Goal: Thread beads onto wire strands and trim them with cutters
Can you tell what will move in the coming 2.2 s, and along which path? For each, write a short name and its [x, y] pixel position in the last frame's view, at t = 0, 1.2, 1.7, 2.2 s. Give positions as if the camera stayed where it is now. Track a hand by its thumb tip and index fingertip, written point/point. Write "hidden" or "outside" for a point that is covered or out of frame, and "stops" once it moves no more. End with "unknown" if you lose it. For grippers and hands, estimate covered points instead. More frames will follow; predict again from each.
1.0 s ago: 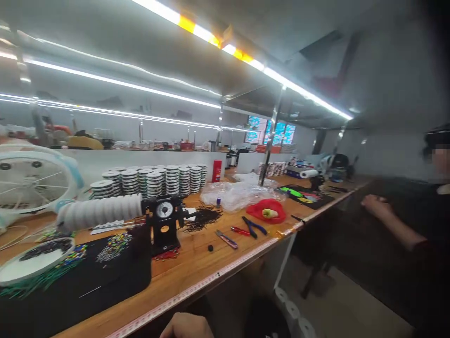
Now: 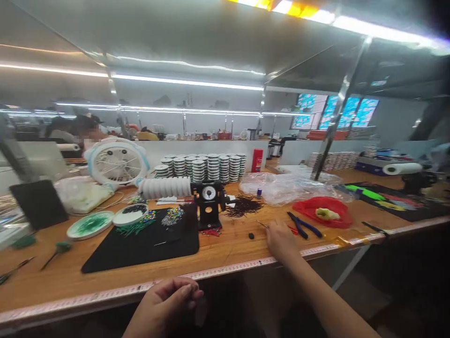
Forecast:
small pink-purple thread snips: [268, 228] [182, 311] [234, 263] [273, 228]
left hand: [192, 286]/[196, 292] [173, 300]/[180, 309] [180, 305]/[184, 313] [195, 276]/[197, 287]
right hand: [268, 230]/[266, 233] [193, 296]/outside [254, 235]/[251, 239] outside/[204, 294]

